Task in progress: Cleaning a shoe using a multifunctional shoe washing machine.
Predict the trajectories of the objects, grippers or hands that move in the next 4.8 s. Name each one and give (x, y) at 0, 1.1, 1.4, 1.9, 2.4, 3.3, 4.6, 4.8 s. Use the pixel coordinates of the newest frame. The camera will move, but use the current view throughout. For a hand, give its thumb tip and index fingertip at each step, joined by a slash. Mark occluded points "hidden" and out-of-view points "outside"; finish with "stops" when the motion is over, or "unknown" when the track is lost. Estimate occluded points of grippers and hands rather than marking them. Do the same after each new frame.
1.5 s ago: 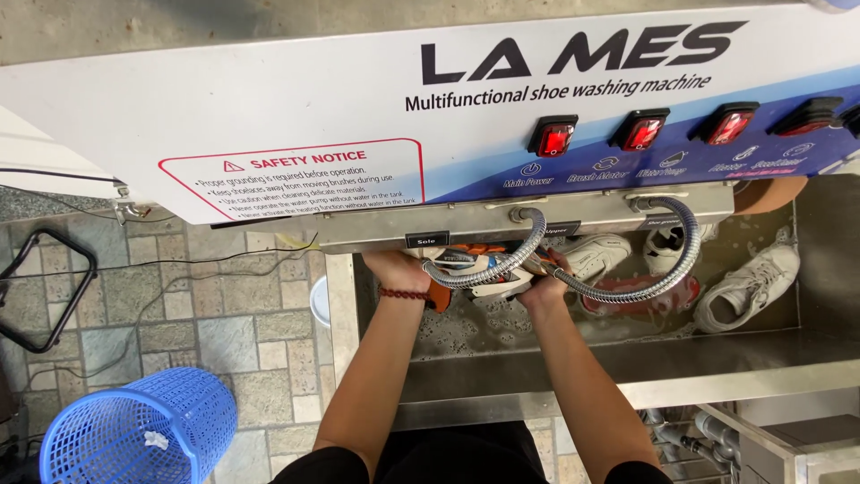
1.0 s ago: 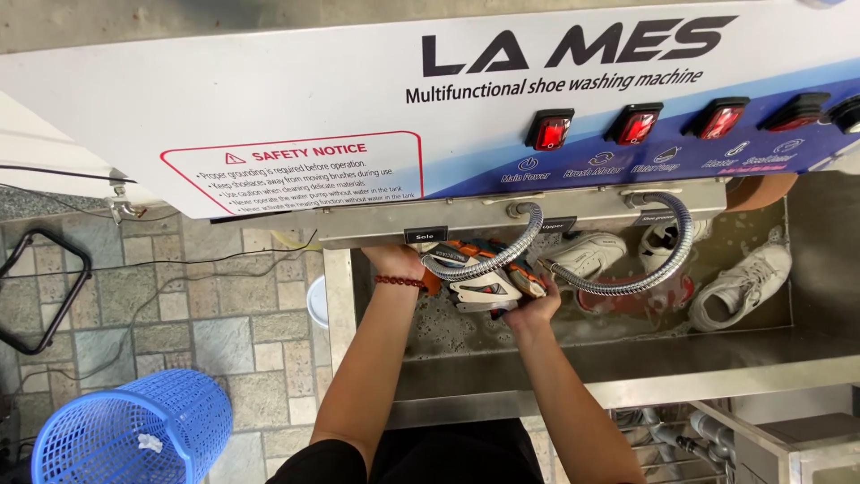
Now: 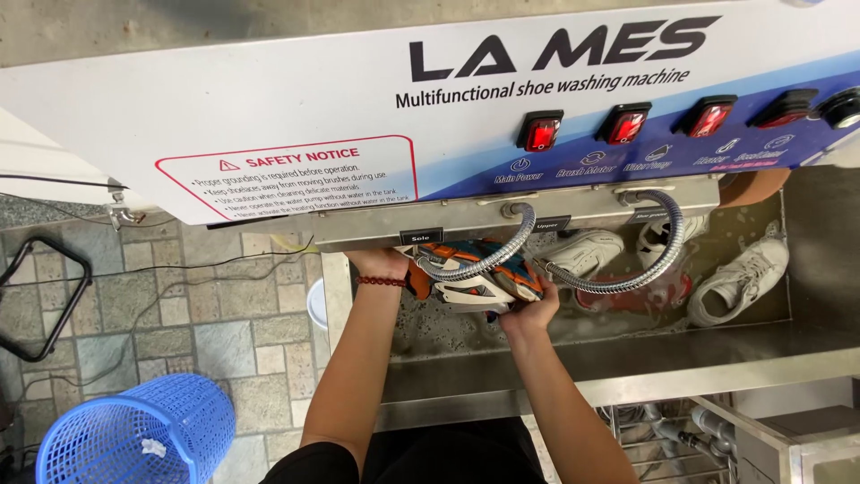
blue, orange and white sneaker: (474, 276) (429, 269) (427, 270) (444, 279) (465, 273) (458, 291) stops
left hand: (333, 220)/(358, 197) (328, 251)/(339, 236) (339, 255)/(340, 240) (363, 276)/(355, 256) (395, 253)/(396, 239) (366, 225)/(396, 217) (397, 223)/(417, 223) (383, 219)/(410, 215)
right hand: (543, 278)/(523, 260) (531, 232)/(514, 236) (535, 227)/(505, 214) (541, 242)/(525, 230) (557, 254)/(531, 232) (527, 307)/(501, 287) (550, 311)/(513, 295) (548, 302)/(517, 291)

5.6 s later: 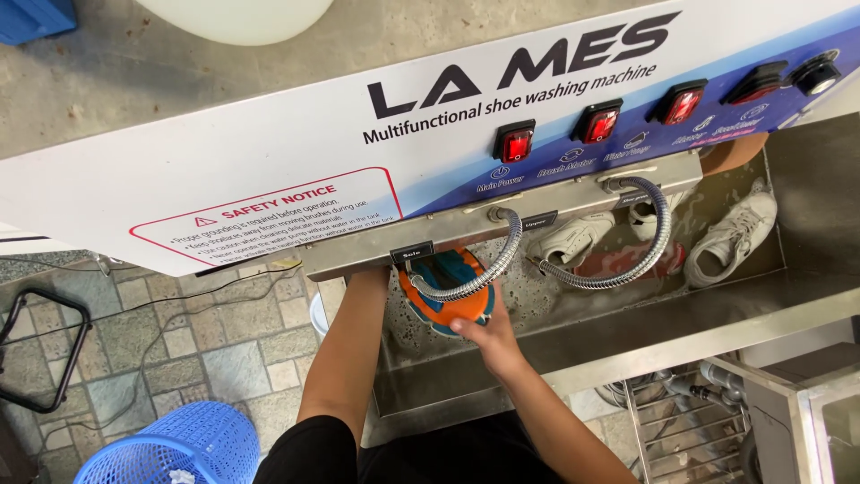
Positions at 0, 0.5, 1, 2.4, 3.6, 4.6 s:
blue, orange and white sneaker: (447, 285) (456, 283) (446, 309) (449, 335) (428, 297) (439, 326)
left hand: (361, 224)/(378, 212) (362, 230)/(374, 219) (432, 325)/(431, 302) (389, 270)/(400, 255) (393, 273)/(402, 278) (423, 325)/(407, 292)
right hand: (452, 325)/(477, 265) (485, 303)/(498, 259) (518, 218)/(491, 220) (445, 267)/(421, 279) (426, 262)/(419, 255) (462, 290)/(444, 282)

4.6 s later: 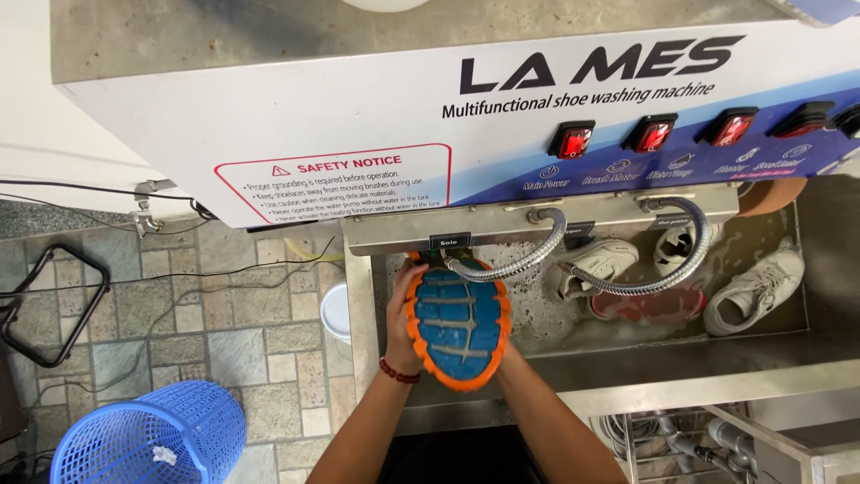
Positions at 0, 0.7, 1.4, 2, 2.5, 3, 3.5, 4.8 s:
blue, orange and white sneaker: (457, 316) (452, 329) (435, 316) (430, 320) (445, 331) (454, 321) (435, 314) (429, 325)
left hand: (445, 307)/(434, 273) (415, 282)/(393, 249) (392, 246)/(404, 242) (390, 252)/(404, 245) (403, 242)/(420, 234) (415, 236)/(429, 232) (416, 244)/(430, 243) (409, 249)/(426, 250)
right hand: (482, 287)/(465, 278) (479, 314)/(457, 264) (453, 279)/(447, 233) (441, 280)/(443, 239) (424, 293)/(436, 250) (419, 269)/(424, 240) (455, 263)/(462, 245) (455, 286)/(464, 257)

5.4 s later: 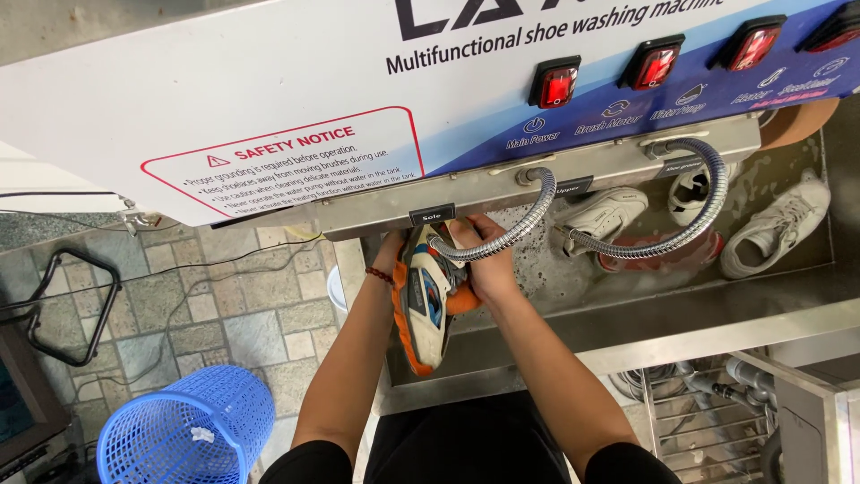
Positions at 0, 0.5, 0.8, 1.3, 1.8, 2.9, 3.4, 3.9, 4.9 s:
blue, orange and white sneaker: (429, 293) (419, 294) (421, 286) (440, 300) (448, 290) (455, 300) (471, 295) (466, 287) (465, 300)
left hand: (407, 218)/(423, 225) (405, 228)/(411, 233) (406, 230)/(412, 223) (416, 225)/(430, 219) (416, 228)/(420, 218) (431, 242)/(415, 219) (448, 238)/(437, 225) (441, 226)/(436, 219) (398, 230)/(409, 224)
right hand: (455, 225)/(450, 216) (469, 228)/(472, 218) (466, 221)/(476, 215) (470, 260)/(474, 242) (474, 274)/(477, 264) (456, 242)/(453, 219) (478, 234)/(460, 232) (482, 231)/(463, 228) (475, 270)/(451, 249)

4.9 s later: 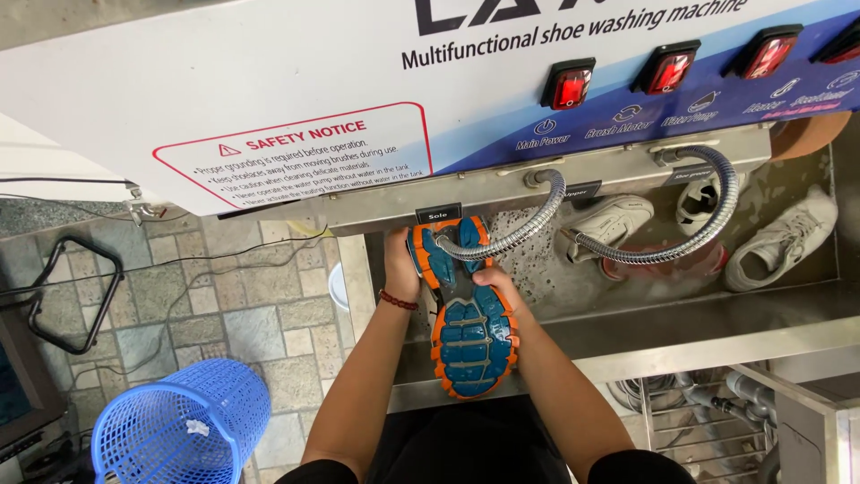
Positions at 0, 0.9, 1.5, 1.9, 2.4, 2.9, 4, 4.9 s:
blue, orange and white sneaker: (466, 307) (466, 308) (457, 305) (456, 303) (451, 302) (455, 292) (475, 266) (529, 247)
flexible metal hose: (704, 237) (704, 237) (704, 237) (704, 237) (704, 237) (702, 264) (729, 255) (729, 255)
left hand: (402, 233)/(413, 227) (405, 226)/(408, 214) (384, 226)/(397, 216) (379, 224)/(395, 216) (383, 232)/(394, 235) (413, 251)/(423, 238) (419, 210)/(417, 200) (444, 232)/(458, 224)
right hand: (478, 277)/(454, 254) (472, 271)/(450, 262) (462, 272)/(451, 244) (454, 258)/(452, 228) (453, 244)/(444, 230) (583, 259)/(616, 231) (521, 277)/(532, 250) (620, 259)/(600, 247)

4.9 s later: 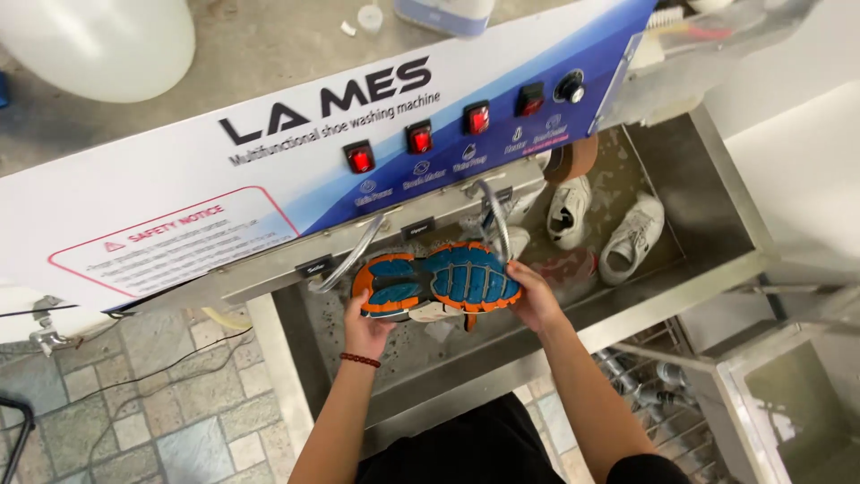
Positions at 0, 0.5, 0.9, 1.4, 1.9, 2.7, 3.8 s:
blue, orange and white sneaker: (437, 282) (473, 260) (477, 255) (481, 257) (471, 261) stops
left hand: (365, 291)/(377, 282) (404, 271)/(394, 257) (397, 275)/(395, 266) (386, 268)/(398, 258) (385, 269)/(396, 259) (383, 277)/(391, 268) (396, 276)/(397, 263)
right hand: (505, 269)/(491, 265) (533, 223)/(519, 221) (535, 210)/(517, 209) (537, 217)/(516, 213) (534, 219)/(516, 214) (522, 213)/(506, 211) (531, 210)/(512, 212)

